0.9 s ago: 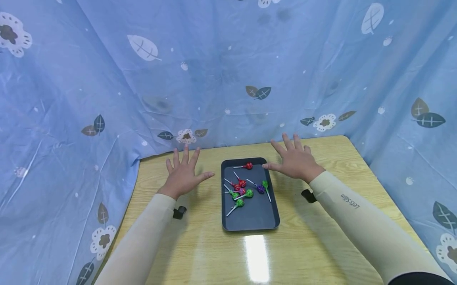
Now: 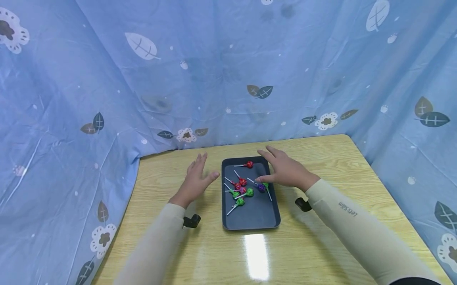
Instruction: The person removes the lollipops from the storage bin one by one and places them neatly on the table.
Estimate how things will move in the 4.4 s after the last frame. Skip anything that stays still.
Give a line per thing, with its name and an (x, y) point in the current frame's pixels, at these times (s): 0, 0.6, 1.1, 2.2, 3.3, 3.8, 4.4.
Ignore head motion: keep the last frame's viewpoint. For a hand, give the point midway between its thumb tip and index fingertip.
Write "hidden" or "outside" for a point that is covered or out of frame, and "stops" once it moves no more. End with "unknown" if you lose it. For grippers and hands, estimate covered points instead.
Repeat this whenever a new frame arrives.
green lollipop: (248, 193) (248, 193) (248, 193) (247, 195) (258, 181) (266, 173) (278, 166)
left hand: (212, 162) (218, 171) (223, 183) (223, 188) stops
right hand: (259, 166) (251, 179) (248, 189) (250, 198) (259, 181) (269, 172) (281, 165)

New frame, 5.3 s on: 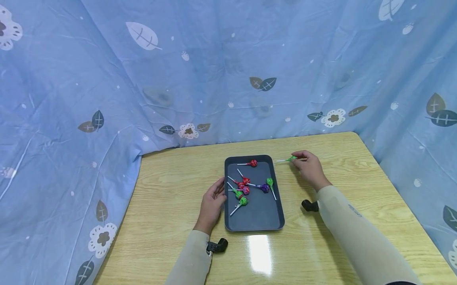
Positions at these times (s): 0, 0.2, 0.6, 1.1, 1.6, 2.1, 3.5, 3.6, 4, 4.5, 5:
right hand: (295, 157) (295, 156) (295, 157) (295, 156) (299, 155) (301, 153) (267, 156) (264, 157) (256, 160) (247, 168) (244, 174)

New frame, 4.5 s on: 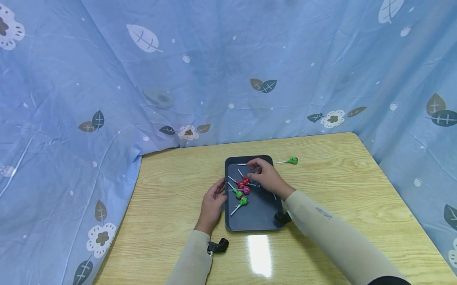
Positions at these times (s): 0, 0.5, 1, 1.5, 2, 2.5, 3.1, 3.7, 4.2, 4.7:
red lollipop: (245, 180) (245, 180) (245, 180) (245, 180) (246, 176) (249, 174) (252, 167) (259, 162) (266, 160) (275, 159)
right hand: (249, 171) (245, 177) (245, 181) (245, 182) (246, 179) (248, 176) (253, 170) (261, 163) (268, 160) (276, 159)

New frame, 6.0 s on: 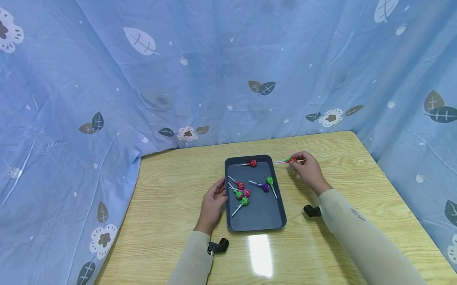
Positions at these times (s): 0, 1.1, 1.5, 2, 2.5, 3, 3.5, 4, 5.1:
right hand: (293, 160) (297, 163) (297, 163) (298, 163) (298, 160) (294, 158) (283, 158) (269, 160) (252, 163)

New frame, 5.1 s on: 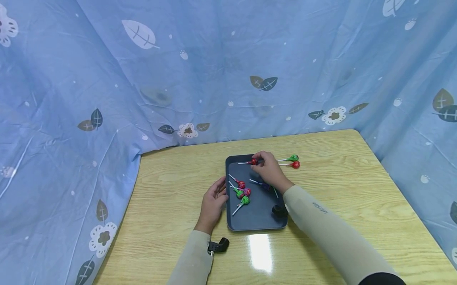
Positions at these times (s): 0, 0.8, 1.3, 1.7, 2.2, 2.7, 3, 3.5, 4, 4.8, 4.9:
red lollipop: (252, 162) (251, 166) (248, 168) (249, 166) (248, 164) (249, 161) (251, 160) (255, 159) (260, 157) (268, 156) (270, 155)
right hand: (253, 162) (251, 166) (250, 169) (250, 167) (249, 166) (249, 162) (251, 161) (256, 159) (262, 157) (270, 155) (271, 155)

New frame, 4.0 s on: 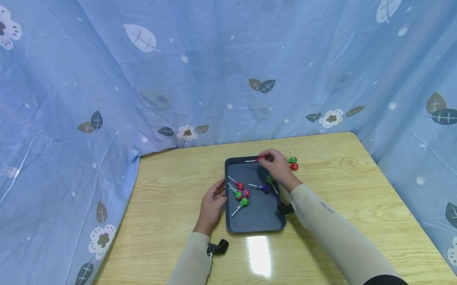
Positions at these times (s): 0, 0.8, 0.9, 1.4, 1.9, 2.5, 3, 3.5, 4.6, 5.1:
red lollipop: (259, 159) (266, 158) (269, 157) (276, 157) (282, 159) (289, 160) (292, 163) (292, 168) (291, 170) (292, 172)
right hand: (261, 158) (269, 157) (270, 156) (279, 155) (286, 157) (292, 158) (295, 163) (297, 168) stops

